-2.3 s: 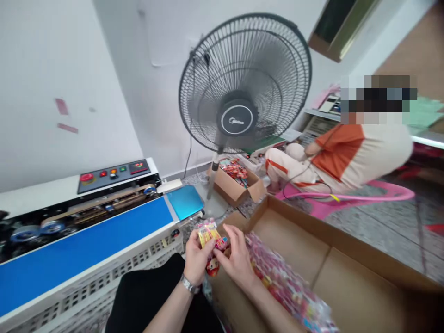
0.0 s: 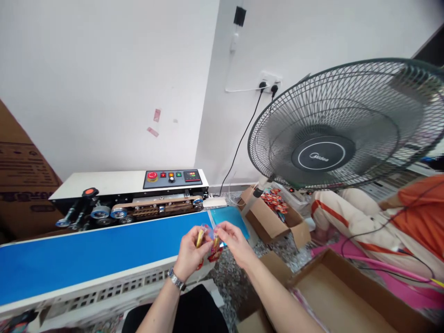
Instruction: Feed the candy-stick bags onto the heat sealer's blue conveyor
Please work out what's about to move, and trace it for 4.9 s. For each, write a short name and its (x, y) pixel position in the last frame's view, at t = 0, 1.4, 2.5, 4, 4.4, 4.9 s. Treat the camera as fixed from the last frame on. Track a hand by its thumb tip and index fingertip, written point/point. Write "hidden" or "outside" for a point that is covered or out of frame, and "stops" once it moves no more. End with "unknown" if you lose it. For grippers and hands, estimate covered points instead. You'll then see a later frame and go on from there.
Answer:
pink candy-stick bag: (216, 246) (184, 219) hidden hidden hidden hidden
yellow candy-stick bag: (201, 244) (196, 239) (176, 226) hidden hidden hidden
left hand: (214, 242)/(208, 236) (188, 223)/(191, 221) (202, 231)/(200, 226) (228, 250)/(226, 242) (231, 253)/(229, 244) (272, 309)/(268, 273)
right hand: (218, 229)/(216, 233) (202, 216)/(200, 211) (244, 251)/(241, 237) outside outside (317, 309)/(308, 308)

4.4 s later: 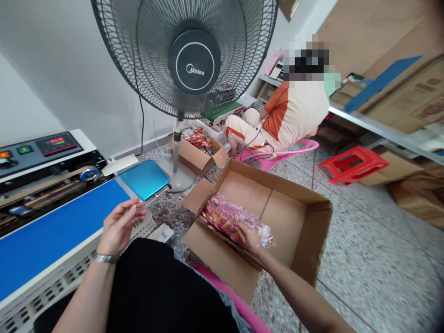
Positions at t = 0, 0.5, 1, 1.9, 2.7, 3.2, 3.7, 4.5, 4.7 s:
bunch of candy-stick bags: (234, 229) (209, 223) (133, 208) (65, 215) (62, 220) (69, 214) (72, 221) (73, 219) (76, 218)
candy-stick bag: hidden hidden hidden (127, 180) (5, 238) (5, 238) (5, 238) hidden hidden
left hand: (137, 208)/(138, 200) (175, 228)/(176, 203) (137, 211)/(136, 200) (75, 211)/(73, 205) (66, 212)/(68, 207) (78, 210)/(73, 206) (67, 211)/(69, 208) (70, 212)/(70, 209) (74, 211)/(73, 209)
right hand: (237, 228)/(231, 226) (207, 206)/(205, 208) (119, 181)/(116, 172) (122, 173)/(128, 166) (102, 176)/(108, 178) (93, 184)/(97, 178) unknown

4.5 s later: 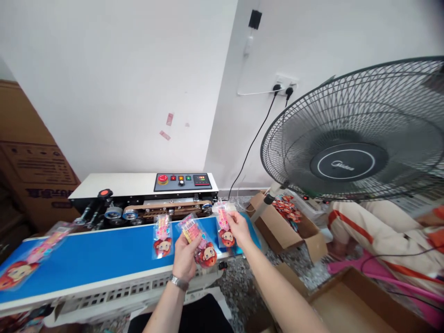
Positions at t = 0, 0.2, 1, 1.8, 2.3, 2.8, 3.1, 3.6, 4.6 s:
bunch of candy-stick bags: (198, 240) (200, 240) (198, 240) (201, 246) (196, 243) (199, 246) (203, 240) (225, 233) (179, 242)
candy-stick bag: (225, 227) (221, 227) (142, 241) (142, 241) hidden hidden hidden hidden hidden
candy-stick bag: hidden hidden (218, 233) (212, 250) (221, 235) (201, 223) (201, 223) (201, 223) hidden
left hand: (202, 234)/(198, 230) (203, 235)/(198, 231) (204, 233)/(200, 227) (209, 238)/(205, 235) (199, 231)/(195, 228) (194, 228)/(196, 227) (198, 231)/(197, 227) (197, 230)/(193, 225) (218, 249)/(218, 244)
right hand: (225, 214)/(224, 216) (222, 214)/(221, 216) (218, 233)/(221, 228) (213, 233)/(210, 229) (222, 225)/(223, 222) (209, 221)/(210, 214) (205, 238)/(208, 239) (221, 224)/(225, 220) (326, 322)/(320, 304)

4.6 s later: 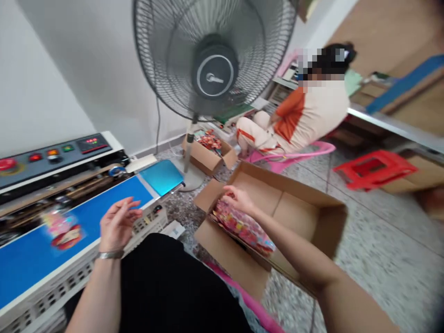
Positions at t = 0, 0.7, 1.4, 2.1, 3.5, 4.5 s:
bunch of candy-stick bags: hidden hidden (229, 215) (233, 219) (130, 200) (93, 213)
left hand: (128, 205)/(130, 201) (141, 209)/(141, 205) (146, 210)/(145, 205) (157, 213)/(155, 207) (123, 195)/(127, 187) (91, 204)/(94, 197)
right hand: (223, 199)/(221, 192) (223, 222)/(224, 213) (230, 223)/(227, 219) (234, 222)/(232, 218) (140, 191)/(140, 179) (115, 184)/(119, 186)

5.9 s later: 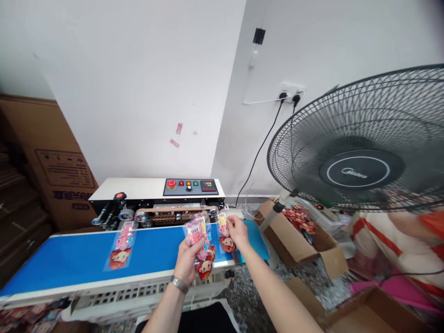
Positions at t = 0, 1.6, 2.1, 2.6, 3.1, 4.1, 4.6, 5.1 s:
bunch of candy-stick bags: (200, 246) (185, 253) (192, 253) (197, 250) (200, 251) (209, 256) (231, 236) (206, 238)
candy-stick bag: (225, 232) outside hidden hidden hidden hidden hidden hidden
candy-stick bag: hidden hidden (207, 239) (229, 234) (193, 228) (193, 228) hidden hidden
candy-stick bag: hidden hidden hidden hidden (209, 251) (170, 241) stops
left hand: (205, 239)/(205, 234) (204, 250)/(206, 241) (202, 241)/(201, 234) (198, 238)/(198, 237) (204, 238)/(202, 233) (210, 243)/(211, 240) stops

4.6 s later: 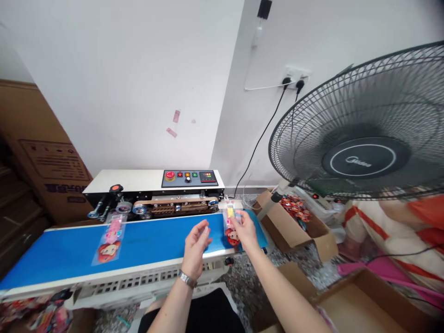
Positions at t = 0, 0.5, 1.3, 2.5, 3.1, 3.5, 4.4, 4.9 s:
bunch of candy-stick bags: (232, 226) (207, 229) hidden hidden hidden hidden hidden hidden
bunch of candy-stick bags: hidden hidden outside (317, 320) (231, 251) (211, 239) (207, 238) (205, 238)
candy-stick bag: hidden hidden hidden hidden hidden (229, 227) (184, 225) (184, 225)
candy-stick bag: hidden hidden hidden hidden hidden hidden (216, 226) (225, 222)
left hand: (208, 229)/(206, 222) (211, 231)/(209, 225) (231, 246)/(228, 238) (269, 289)/(263, 268) (233, 247)/(230, 237) (213, 233)/(209, 226) (206, 231)/(203, 224) (204, 231)/(201, 225)
right hand: (229, 216)/(231, 213) (220, 222)/(222, 210) outside/(303, 320) (335, 306)/(329, 306) (240, 238)/(241, 231) (235, 216)/(231, 216) (221, 215)/(217, 215) (228, 210)/(225, 211)

